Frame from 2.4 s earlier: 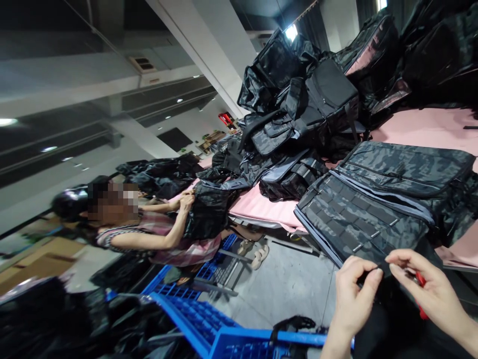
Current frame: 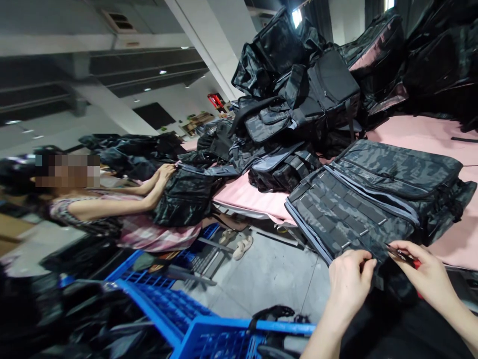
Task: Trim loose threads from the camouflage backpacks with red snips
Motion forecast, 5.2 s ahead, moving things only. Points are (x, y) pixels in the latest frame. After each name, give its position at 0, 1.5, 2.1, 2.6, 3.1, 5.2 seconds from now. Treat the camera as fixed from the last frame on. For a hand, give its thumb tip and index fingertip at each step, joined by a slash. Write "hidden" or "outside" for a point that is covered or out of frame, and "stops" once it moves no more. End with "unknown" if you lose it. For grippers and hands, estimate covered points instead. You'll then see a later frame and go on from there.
red thread snips: (413, 262) (405, 267) (423, 272) (412, 277) (420, 260) hidden
left hand: (373, 260)/(376, 261) (369, 256)/(375, 261) (368, 247)/(370, 257) (360, 246)/(362, 256) (354, 236)/(359, 243) (323, 250)/(312, 243)
right hand: (392, 256)/(390, 248) (387, 262)/(386, 251) (403, 259)/(401, 250) (396, 271)/(392, 258) (401, 243)/(398, 235) unknown

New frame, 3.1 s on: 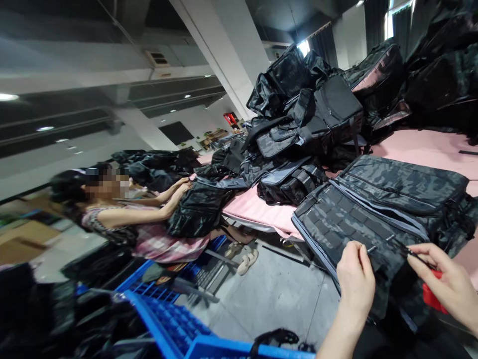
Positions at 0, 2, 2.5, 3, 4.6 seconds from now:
gray camouflage backpack: (385, 219) (382, 216) (373, 216) (385, 217) (372, 183)
red thread snips: (432, 279) hidden hidden outside (400, 237)
left hand: (361, 252)/(367, 259) (330, 266)/(319, 259) (333, 266)/(337, 265) (350, 286)/(351, 286) unknown

